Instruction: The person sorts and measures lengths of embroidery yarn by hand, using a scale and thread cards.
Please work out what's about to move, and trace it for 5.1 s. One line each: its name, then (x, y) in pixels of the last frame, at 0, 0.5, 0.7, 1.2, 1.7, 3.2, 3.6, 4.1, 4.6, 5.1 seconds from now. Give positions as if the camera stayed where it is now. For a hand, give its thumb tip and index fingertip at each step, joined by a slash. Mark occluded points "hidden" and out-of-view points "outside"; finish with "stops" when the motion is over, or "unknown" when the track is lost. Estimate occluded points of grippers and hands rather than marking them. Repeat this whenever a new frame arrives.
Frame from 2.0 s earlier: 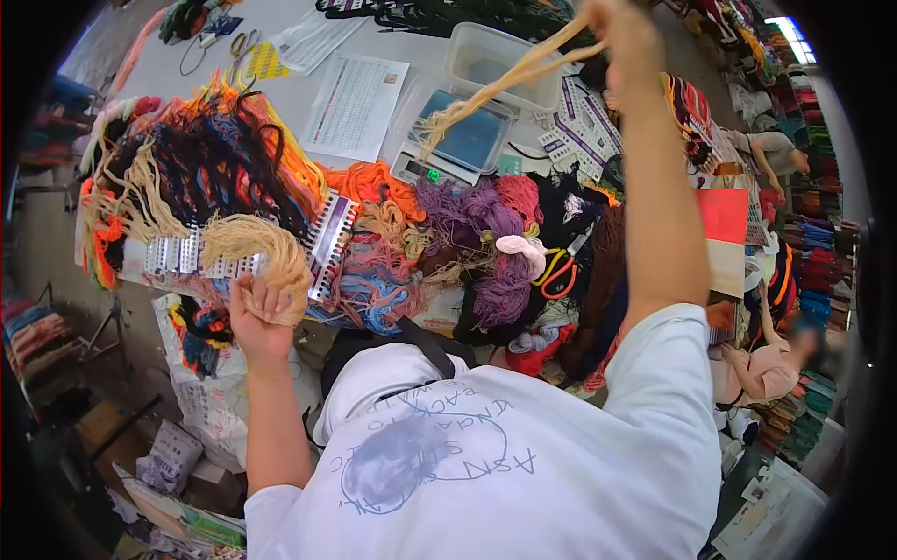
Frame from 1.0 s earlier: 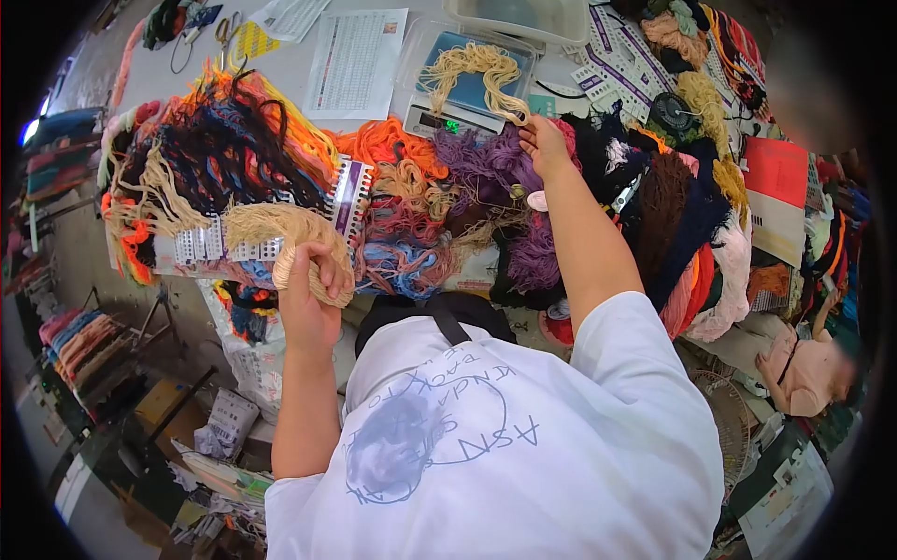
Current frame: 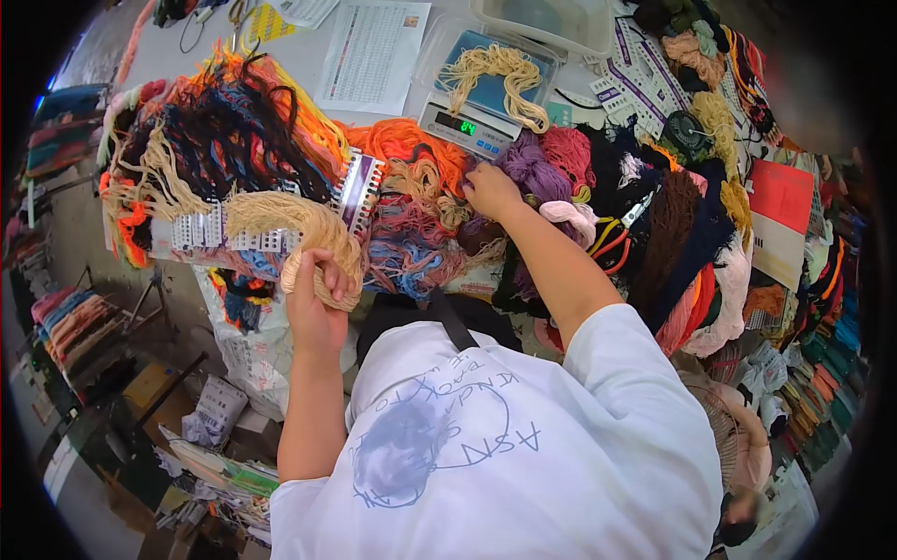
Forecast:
large beige yarn bundle: (314, 230) (311, 235) (311, 236) (303, 241) (247, 309) (230, 392) (202, 343) (225, 438) (244, 412) (254, 394)
small beige yarn bunch: (498, 63) (499, 63) (499, 63) (498, 63) (299, 236) (340, 347) (664, 201) hidden hidden hidden
left hand: (304, 256)/(325, 257) (307, 260)/(327, 260) (305, 263)/(326, 263) (304, 266)/(324, 267) (287, 297)/(316, 265) (186, 393)/(191, 380) (143, 375)/(136, 365) (182, 408)/(175, 398) (193, 399)/(212, 353) (202, 389)/(250, 329)
right hand: (469, 185)/(473, 181) (548, 121)/(544, 125) (546, 119)/(542, 124) (546, 122)/(545, 123) (336, 305)/(337, 308) (624, 182)/(591, 203) (785, 197)/(776, 184) (185, 404)/(193, 380) (269, 405)/(261, 386) (274, 388)/(270, 367)

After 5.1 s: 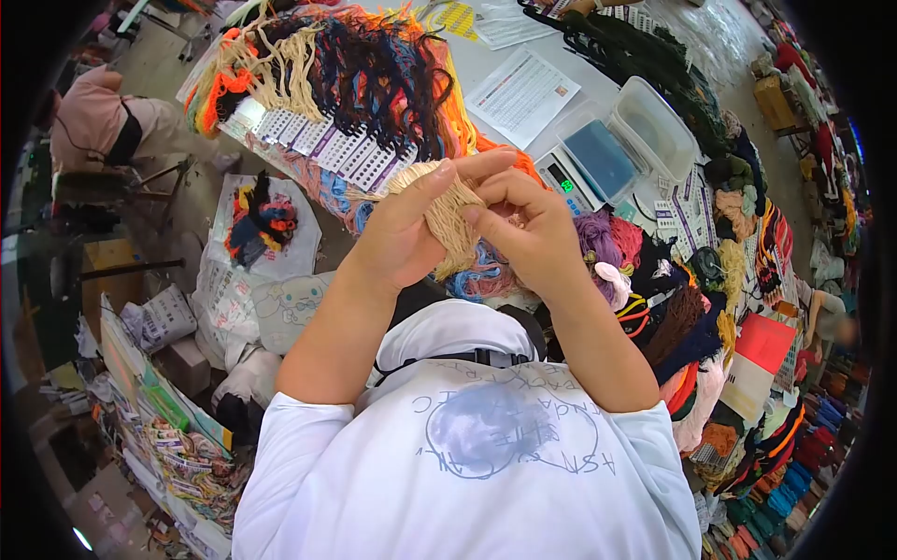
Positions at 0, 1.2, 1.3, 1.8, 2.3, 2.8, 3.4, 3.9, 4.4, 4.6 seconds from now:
large beige yarn bundle: (446, 213) (456, 191) (468, 210) (336, 179) (401, 154) (475, 170) (482, 170) (521, 177) (506, 179) (502, 178)
small beige yarn bunch: hidden hidden hidden (648, 286) (734, 289) (765, 164) (607, 158) stops
left hand: (446, 158)/(508, 160) (481, 219)/(501, 179) (450, 238)/(478, 213) (194, 134)/(210, 114) (351, 88)/(372, 76) (438, 132)/(461, 124) (442, 153)/(464, 149) (521, 168)/(538, 182) (491, 182)/(510, 191) (484, 181)/(504, 190)
right hand: (471, 219)/(473, 204) (495, 223)/(487, 223) (563, 226)/(543, 226) (747, 325)/(745, 316) (819, 314)/(813, 301) unknown

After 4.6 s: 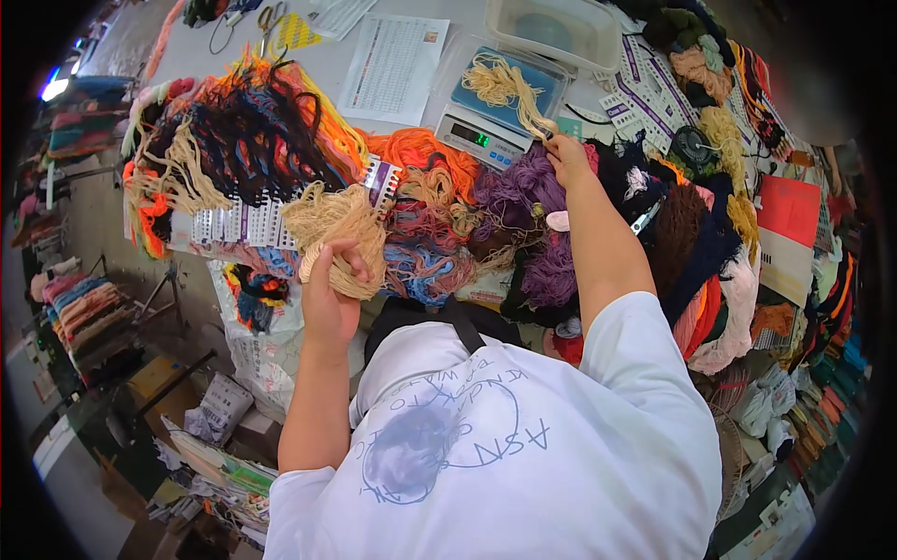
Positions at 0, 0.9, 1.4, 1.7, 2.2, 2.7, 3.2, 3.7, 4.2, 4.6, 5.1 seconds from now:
large beige yarn bundle: (343, 231) (240, 354) (246, 359) (239, 346) (236, 337) (222, 325) (208, 287) (228, 260) (285, 242) (310, 230) (329, 229)
small beige yarn bunch: (509, 87) (258, 283) hidden hidden hidden hidden hidden hidden hidden hidden hidden
small beige yarn bunch: hidden hidden hidden hidden hidden (489, 183) (642, 205) (674, 42) (502, 77) (508, 94) (504, 92)
left hand: (326, 249)/(350, 243) (200, 335)/(201, 310) (199, 346)/(242, 316) (242, 363)/(257, 315) (251, 366)/(253, 301) (149, 348)/(151, 345) (92, 314)/(89, 290) (158, 249)/(183, 209) (267, 267)/(286, 260) (278, 260)/(302, 255) (298, 259)/(327, 256)
right hand: (549, 139)/(549, 131) (254, 304)/(266, 295) (280, 356)/(277, 336) (281, 344)/(289, 333) (274, 344)/(282, 332) (625, 131)/(620, 139) (779, 228)/(770, 221) unknown

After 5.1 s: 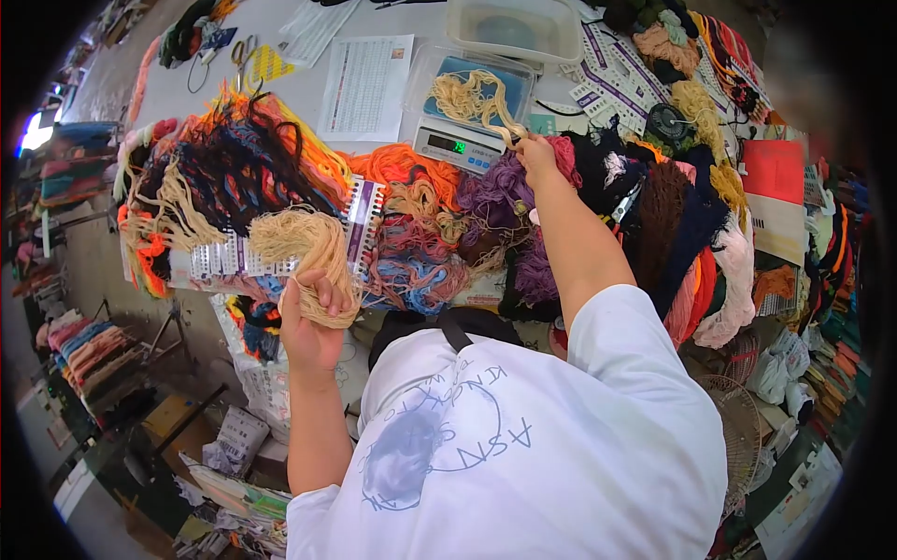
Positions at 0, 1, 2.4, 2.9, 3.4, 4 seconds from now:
large beige yarn bundle: (317, 249) (314, 251) (248, 381) (251, 398) (275, 400) (279, 386)
small beige yarn bunch: (474, 98) (475, 97) (293, 344) (324, 279) (287, 344) hidden
left hand: (291, 280)/(318, 274) (289, 287)/(313, 280) (280, 392)/(277, 339) (250, 384)/(260, 348) (234, 372)/(236, 348) (246, 378)/(269, 337)
right hand: (517, 143)/(522, 133) (513, 139)/(515, 133) (315, 370)/(313, 367) (371, 167)/(344, 183) (293, 365)/(306, 354) (305, 380)/(305, 365)

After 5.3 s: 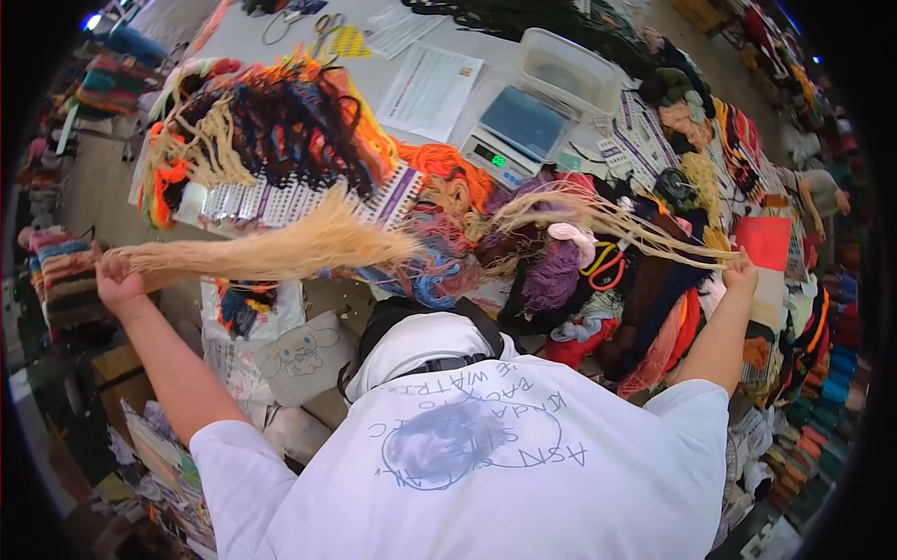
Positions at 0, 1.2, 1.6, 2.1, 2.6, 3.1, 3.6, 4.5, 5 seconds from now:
large beige yarn bundle: (252, 253) (375, 160) (390, 154) (391, 156) (389, 155) (356, 164) (314, 204) (284, 251) (258, 256)
small beige yarn bunch: (617, 224) (529, 128) (529, 128) (529, 129) (529, 127) (494, 122) (390, 175) hidden hidden
left hand: (98, 257)/(98, 237) (339, 189)/(356, 184) (360, 180)/(379, 179) (356, 186)/(379, 185) (355, 186)/(378, 185) (364, 167)/(399, 152) (320, 199)/(362, 172) (260, 228)/(273, 207) (214, 248)/(217, 218)
right hand: (744, 244)/(739, 236) (560, 176)/(554, 178) (561, 170)/(565, 167) (547, 170)/(547, 159) (547, 166)/(548, 161) (490, 138)/(480, 139) (365, 198)/(360, 200) (315, 150)/(315, 162) (301, 226)/(321, 203)

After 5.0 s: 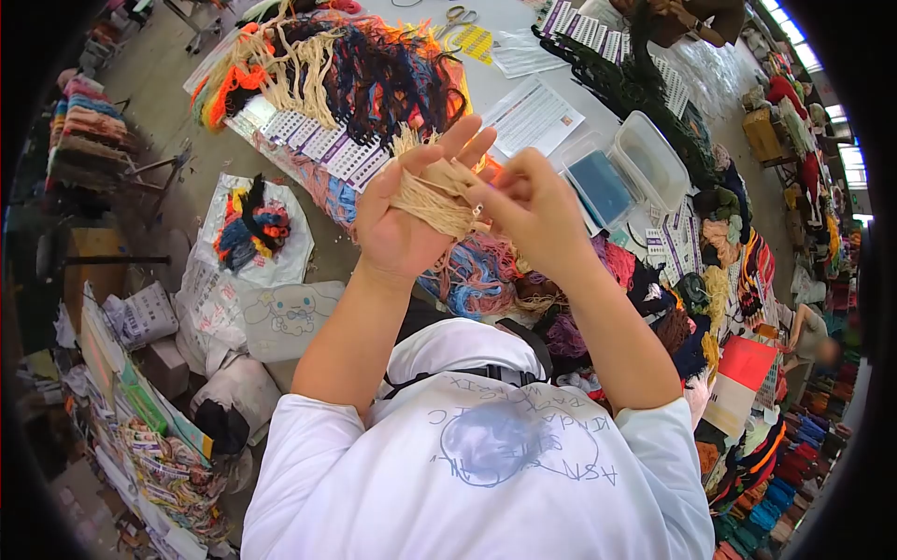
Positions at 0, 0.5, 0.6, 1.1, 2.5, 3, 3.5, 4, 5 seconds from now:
large beige yarn bundle: (432, 199) (470, 192) (471, 189) (459, 173) (442, 109) (450, 150) (510, 163) (506, 186) (507, 172)
small beige yarn bunch: hidden hidden hidden hidden (758, 230) (655, 138) (606, 183) (607, 183) (616, 179)
left hand: (391, 163)/(441, 138) (482, 161)/(535, 151) (480, 170)/(525, 154) (502, 194)/(518, 162) (423, 81)/(445, 75) (416, 167)/(434, 166) (508, 183)/(519, 190) (485, 189)/(502, 197) (495, 156)/(533, 151)
right hand: (481, 195)/(505, 184) (498, 216)/(501, 206) (509, 212)/(508, 206) (540, 189)/(539, 199) (837, 220)/(828, 209) (711, 142)/(706, 150) (615, 252)/(610, 250) (614, 237)/(610, 238) (650, 205)/(642, 207)

